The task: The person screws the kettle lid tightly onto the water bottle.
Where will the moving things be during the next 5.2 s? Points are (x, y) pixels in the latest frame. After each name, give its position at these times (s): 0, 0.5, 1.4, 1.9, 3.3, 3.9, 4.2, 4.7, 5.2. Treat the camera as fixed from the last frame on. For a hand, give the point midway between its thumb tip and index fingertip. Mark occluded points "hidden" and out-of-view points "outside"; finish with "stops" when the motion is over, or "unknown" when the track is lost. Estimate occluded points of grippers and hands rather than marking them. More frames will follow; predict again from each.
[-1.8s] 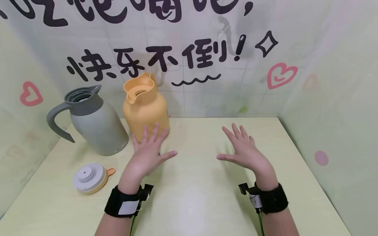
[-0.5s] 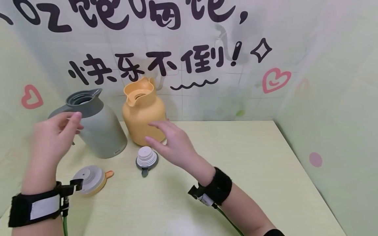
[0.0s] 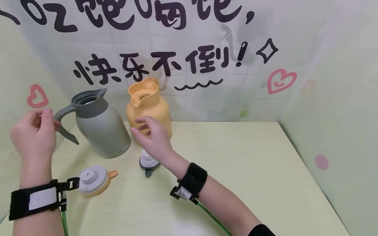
gray thermos jug: (102, 126) (102, 126) (100, 123) (100, 123) (96, 126) (99, 126) (96, 126) (91, 123) (90, 128)
left hand: (45, 112) (46, 112) (56, 115) (57, 116) (59, 128) (69, 129) (65, 130) (59, 129) (64, 138)
right hand: (128, 125) (120, 129) (113, 130) (110, 130) (109, 129) (111, 128) (109, 128) (106, 124) (112, 128)

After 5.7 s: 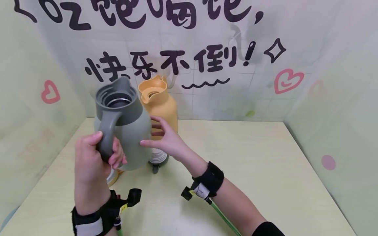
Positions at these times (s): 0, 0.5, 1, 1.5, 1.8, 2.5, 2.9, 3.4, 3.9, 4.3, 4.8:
gray thermos jug: (123, 127) (159, 130) (182, 133) (205, 140) (211, 142) (219, 146) (219, 146) (219, 150) stops
left hand: (102, 141) (145, 145) (173, 149) (199, 155) (207, 156) (217, 159) (220, 161) (223, 165) (223, 171) (223, 174) (222, 177)
right hand: (141, 129) (172, 134) (193, 138) (214, 147) (219, 149) (227, 151) (227, 151) (227, 154) stops

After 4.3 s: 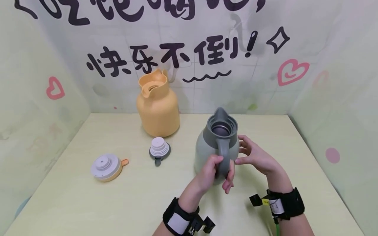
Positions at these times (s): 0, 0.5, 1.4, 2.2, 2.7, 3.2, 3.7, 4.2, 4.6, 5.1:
left hand: (221, 168) (220, 171) (218, 170) (218, 170) (219, 170) (212, 165) (172, 142) (155, 136) stops
right hand: (226, 149) (226, 150) (226, 150) (226, 150) (227, 150) (245, 138) (241, 142) (220, 156) (221, 167) (223, 167)

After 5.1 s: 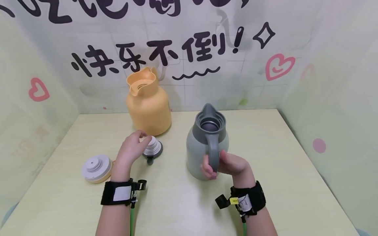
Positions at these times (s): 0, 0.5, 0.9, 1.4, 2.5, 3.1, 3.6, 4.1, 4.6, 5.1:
gray lid with white stopper: (153, 147) (153, 146) (154, 147) (155, 147) (158, 149) (158, 150) (158, 149) (162, 142) (167, 134) (182, 107)
left hand: (144, 136) (146, 137) (148, 137) (151, 139) (152, 143) (152, 145) (151, 146) (155, 135) (158, 128) (173, 104)
right hand: (212, 162) (209, 170) (211, 168) (213, 163) stops

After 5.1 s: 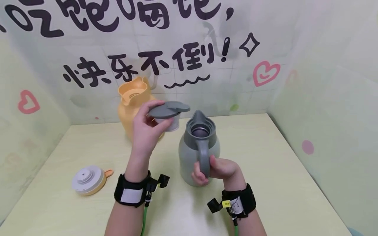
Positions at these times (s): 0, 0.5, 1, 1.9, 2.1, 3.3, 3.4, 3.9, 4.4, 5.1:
gray lid with white stopper: (167, 114) (195, 111) (204, 121) (202, 125) stops
left hand: (163, 111) (190, 111) (199, 125) (197, 129) (197, 125) (202, 128) (202, 128) (201, 129) (207, 114) (204, 124)

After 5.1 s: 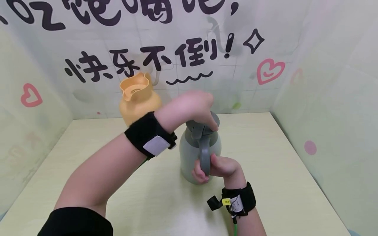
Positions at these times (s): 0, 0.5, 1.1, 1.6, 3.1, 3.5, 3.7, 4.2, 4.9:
left hand: (206, 121) (204, 125) (207, 124) (206, 125) (212, 119) (207, 122) (207, 123) (205, 125) (203, 129)

